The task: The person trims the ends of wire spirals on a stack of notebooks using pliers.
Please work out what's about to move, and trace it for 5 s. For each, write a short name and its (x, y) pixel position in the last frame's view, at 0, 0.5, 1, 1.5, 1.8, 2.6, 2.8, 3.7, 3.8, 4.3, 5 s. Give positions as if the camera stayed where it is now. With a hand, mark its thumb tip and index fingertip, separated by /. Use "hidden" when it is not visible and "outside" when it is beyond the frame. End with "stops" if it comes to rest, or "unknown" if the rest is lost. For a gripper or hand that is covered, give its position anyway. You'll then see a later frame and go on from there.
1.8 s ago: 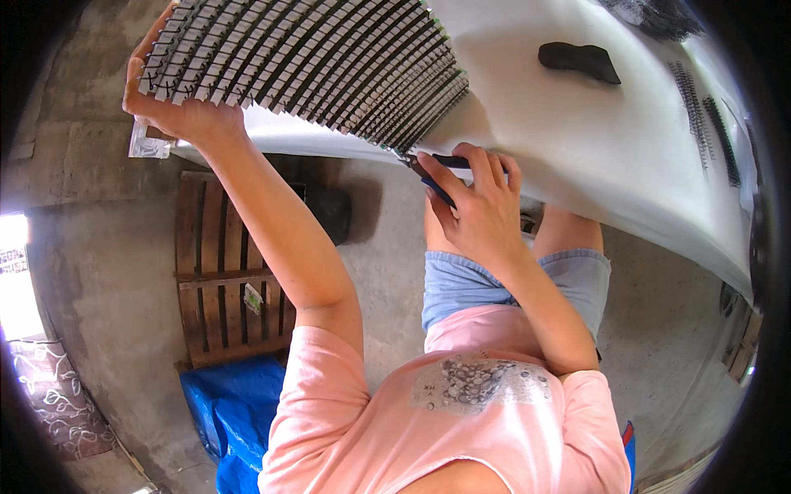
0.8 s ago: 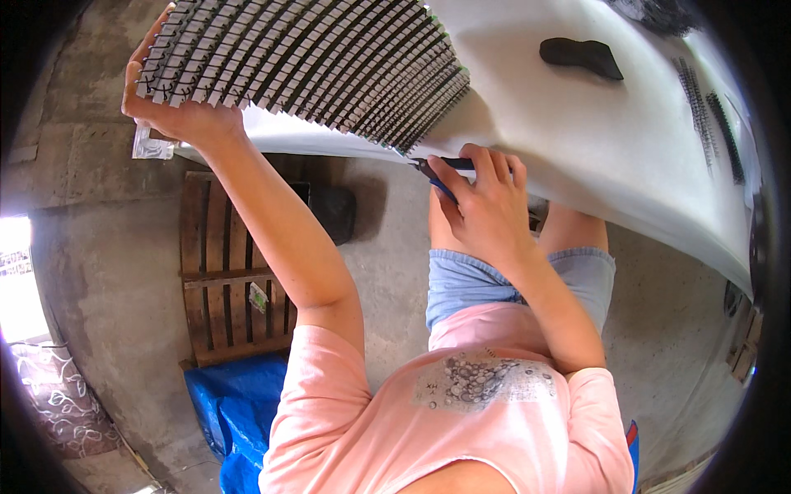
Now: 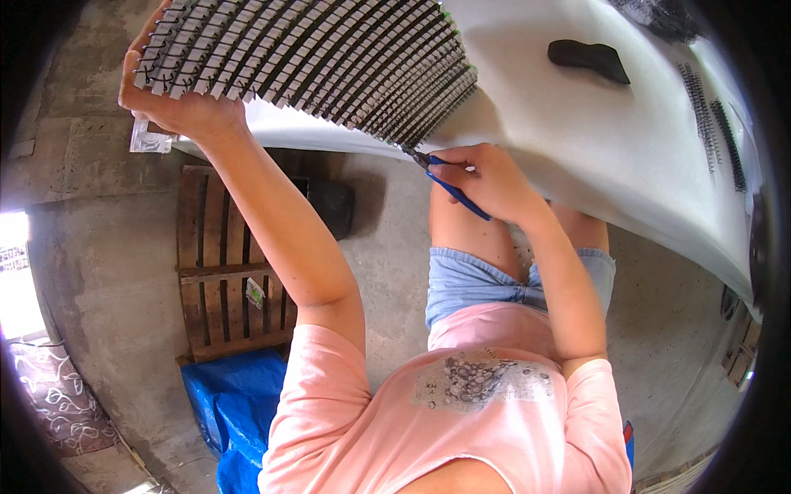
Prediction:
blue-handled pliers: (442, 173) (445, 167) (453, 155) (435, 178) (443, 184) (628, 123) (642, 133) stops
stack of green spiral notebooks: (324, 62) (328, 54) (334, 62) (323, 65) (321, 64) (360, 21) (370, 19) outside outside outside (454, 5)
left hand: (110, 119)/(119, 73) (119, 89)/(131, 51) (117, 95)/(132, 53) (117, 99)/(128, 61) (113, 100)/(125, 59) (166, 87)/(225, 23) (317, 48)/(376, 43) (394, 75)/(387, 85) (398, 93)/(340, 66) (391, 114)/(381, 95) (390, 170)/(380, 139)
right hand: (440, 174)/(433, 163) (457, 187)/(446, 160) (461, 174)/(438, 155) (446, 191)/(432, 165) (436, 184)/(429, 167) (598, 139)/(609, 110) (504, 117)/(490, 99) (499, 15)/(471, 24) (520, 33)/(496, 29) (471, 134)/(510, 62) (532, 122)/(503, 80)

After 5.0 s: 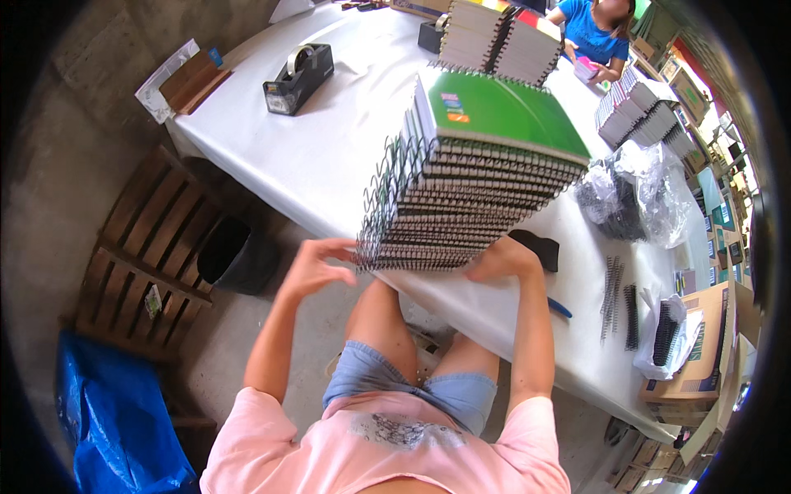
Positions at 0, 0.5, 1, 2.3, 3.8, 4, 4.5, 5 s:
blue-handled pliers: (559, 308) (559, 308) (559, 308) (559, 308) (559, 308) (559, 308) (559, 308) (538, 304)
stack of green spiral notebooks: (467, 173) (457, 169) (439, 167) (407, 173) (443, 182) (420, 181) (428, 206) (438, 243)
right hand: (473, 278)/(467, 239) (549, 209)/(517, 164) (477, 247)/(493, 177) (422, 263)/(479, 203) (497, 241)/(530, 174) (435, 270)/(468, 206) (426, 260)/(460, 217) (537, 311)/(557, 289)

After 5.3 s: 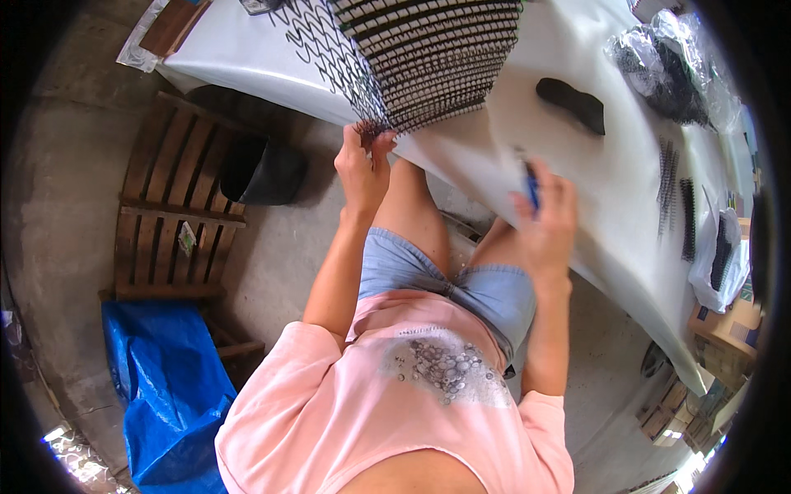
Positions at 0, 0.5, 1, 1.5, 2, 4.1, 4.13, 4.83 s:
blue-handled pliers: (530, 183) (420, 157) (418, 158) (422, 161) (417, 156) (435, 153) (436, 153) (425, 152)
bunch of black wire offcuts: hidden hidden (365, 132) (355, 141) (357, 140) (377, 164) (376, 165) (356, 136)
left hand: (386, 130)/(376, 131) (382, 129)/(378, 126) (381, 128)/(377, 127) (377, 131)/(361, 119) (376, 130)/(358, 115) (360, 153)/(375, 142) (358, 151)/(374, 140) (366, 126)/(368, 123)
right hand: (513, 193)/(534, 159) (431, 174)/(438, 146) (423, 175)/(434, 149) (424, 180)/(439, 149) (420, 175)/(430, 149) (445, 172)/(452, 143) (444, 170)/(451, 142) (437, 168)/(443, 151)

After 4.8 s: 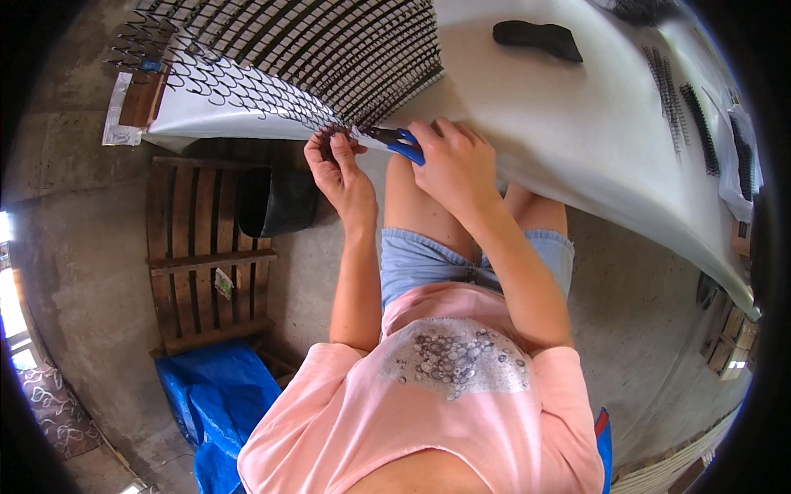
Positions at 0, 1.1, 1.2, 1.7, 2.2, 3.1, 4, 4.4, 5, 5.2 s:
blue-handled pliers: (400, 141) (392, 137) (389, 138) (398, 133) (395, 138) (393, 126) (379, 121) (388, 119) (379, 120) (403, 105)
bunch of black wire offcuts: (329, 147) (343, 159) (327, 154) (326, 151) (325, 153) (313, 152) (305, 148) (301, 148) stops
left hand: (334, 135)/(337, 131) (321, 140)/(333, 124) (333, 132)/(337, 123) (334, 132)/(338, 128) (333, 136)/(336, 127) (327, 131)/(325, 118) (323, 128)/(318, 111) (313, 125)/(307, 115) (314, 119)/(306, 112) (312, 122)/(297, 104)
right hand: (421, 153)/(420, 134) (409, 150)/(403, 117) (407, 151)/(402, 120) (411, 151)/(408, 118) (410, 158)/(404, 128) (408, 146)/(402, 110) (398, 138)/(392, 102) (404, 137)/(397, 98) (399, 135)/(392, 110) (402, 116)/(398, 77)

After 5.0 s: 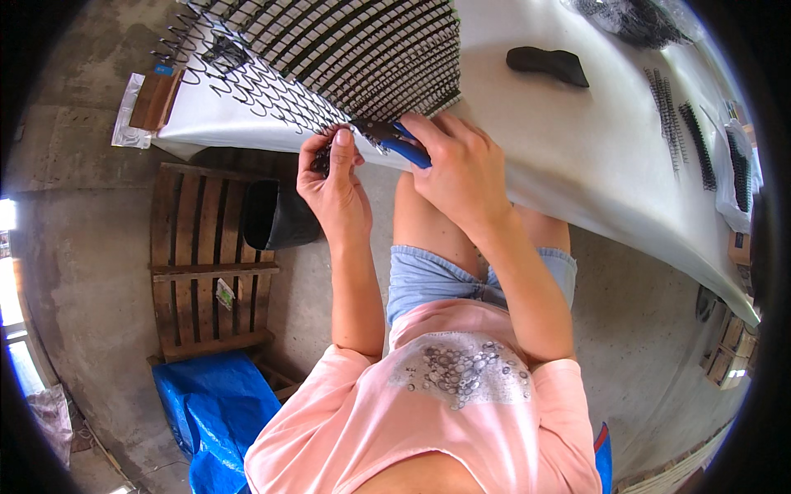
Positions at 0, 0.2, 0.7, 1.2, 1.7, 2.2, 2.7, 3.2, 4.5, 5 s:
blue-handled pliers: (398, 140) (424, 127) (373, 91) (406, 130) (396, 132) (402, 130) (395, 126) (388, 119) (392, 121) (378, 117)
bunch of black wire offcuts: (321, 161) (318, 164) (316, 158) (316, 159) (314, 159) (305, 163) (312, 156) (306, 157) (295, 157) (289, 156)
left hand: (338, 135)/(329, 128) (336, 139)/(321, 120) (342, 135)/(339, 122) (340, 139)/(336, 127) (340, 139)/(334, 126) (325, 138)/(319, 119) (336, 129)/(328, 114) (325, 126)/(321, 108) (319, 126)/(311, 111) (312, 126)/(304, 106)
right hand: (416, 155)/(411, 130) (422, 137)/(421, 100) (370, 96)/(370, 61) (418, 146)/(413, 107) (413, 148)/(409, 115) (420, 150)/(412, 108) (418, 145)/(410, 114) (411, 134)/(406, 97) (408, 141)/(400, 105) (397, 140)/(390, 92)

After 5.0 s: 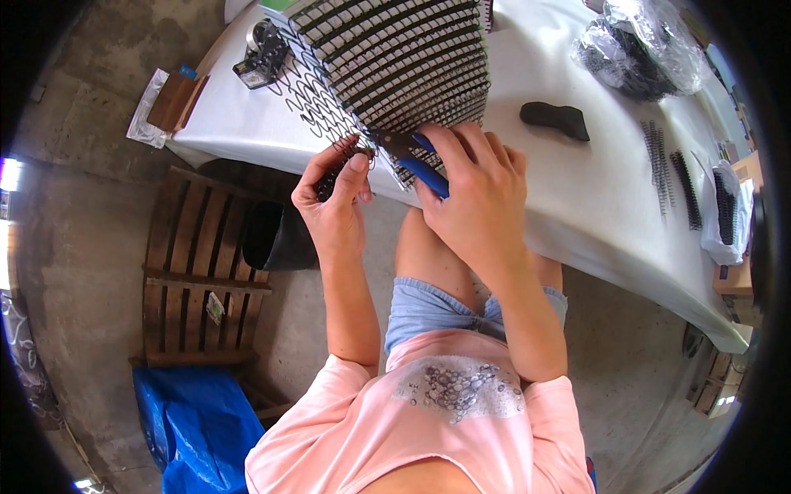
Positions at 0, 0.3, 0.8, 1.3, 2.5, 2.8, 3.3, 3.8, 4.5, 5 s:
blue-handled pliers: (414, 157) (418, 159) (412, 148) (429, 162) (627, 217) (515, 184) (430, 157) (425, 166) (422, 146) (414, 151)
left hand: (355, 156)/(348, 136) (352, 154)/(346, 136) (349, 158)/(338, 125) (325, 178)/(325, 152) (608, 293)/(625, 277) (373, 181)/(338, 147) (352, 131)/(336, 109) (342, 134)/(334, 119) (351, 131)/(343, 120) (355, 140)/(341, 121)
right hand: (426, 179)/(429, 136) (433, 181)/(430, 147) (430, 170)/(428, 123) (443, 175)/(442, 135) (617, 224)/(632, 195) (524, 198)/(533, 148) (422, 172)/(435, 117) (398, 176)/(417, 140) (431, 171)/(434, 106) (417, 169)/(424, 114)

